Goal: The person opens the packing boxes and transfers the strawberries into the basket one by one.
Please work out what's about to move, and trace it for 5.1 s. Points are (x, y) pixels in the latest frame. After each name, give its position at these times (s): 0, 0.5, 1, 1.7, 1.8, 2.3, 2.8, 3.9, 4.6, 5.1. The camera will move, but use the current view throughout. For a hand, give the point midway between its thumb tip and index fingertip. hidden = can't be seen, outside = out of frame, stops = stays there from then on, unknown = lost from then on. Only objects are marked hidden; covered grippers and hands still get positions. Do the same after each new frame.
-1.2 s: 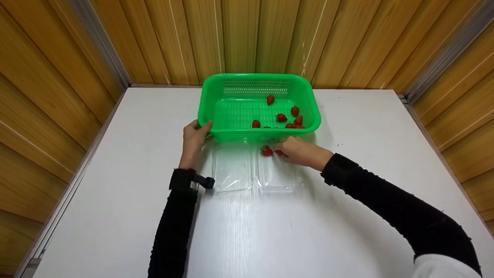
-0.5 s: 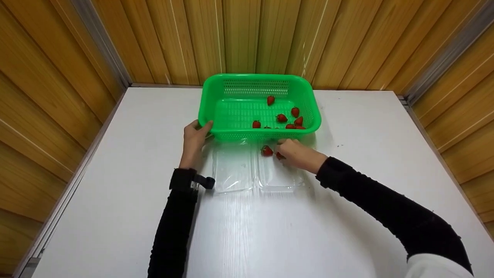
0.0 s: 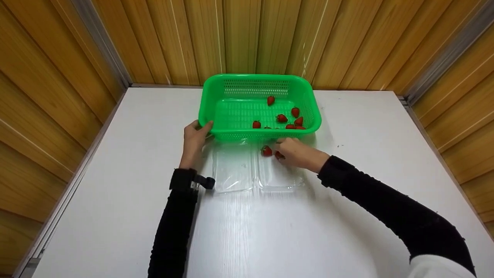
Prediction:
red strawberry: (279, 154) (283, 139) (295, 113) (298, 109) (298, 109) (297, 112) (282, 116) stops
red strawberry: (266, 151) (266, 151) (266, 151) (266, 151) (266, 151) (266, 151) (266, 151) (268, 153) (269, 155) (276, 142)
right hand: (283, 159) (284, 146) (294, 123) (301, 116) (302, 117) (302, 121) (299, 124) (270, 159) (271, 161) (276, 149)

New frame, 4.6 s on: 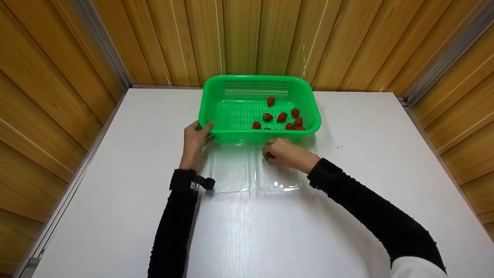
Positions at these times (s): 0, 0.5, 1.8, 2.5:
red strawberry: (269, 155) (276, 143) (299, 110) (296, 111)
right hand: (271, 161) (276, 150) (299, 117) (297, 118)

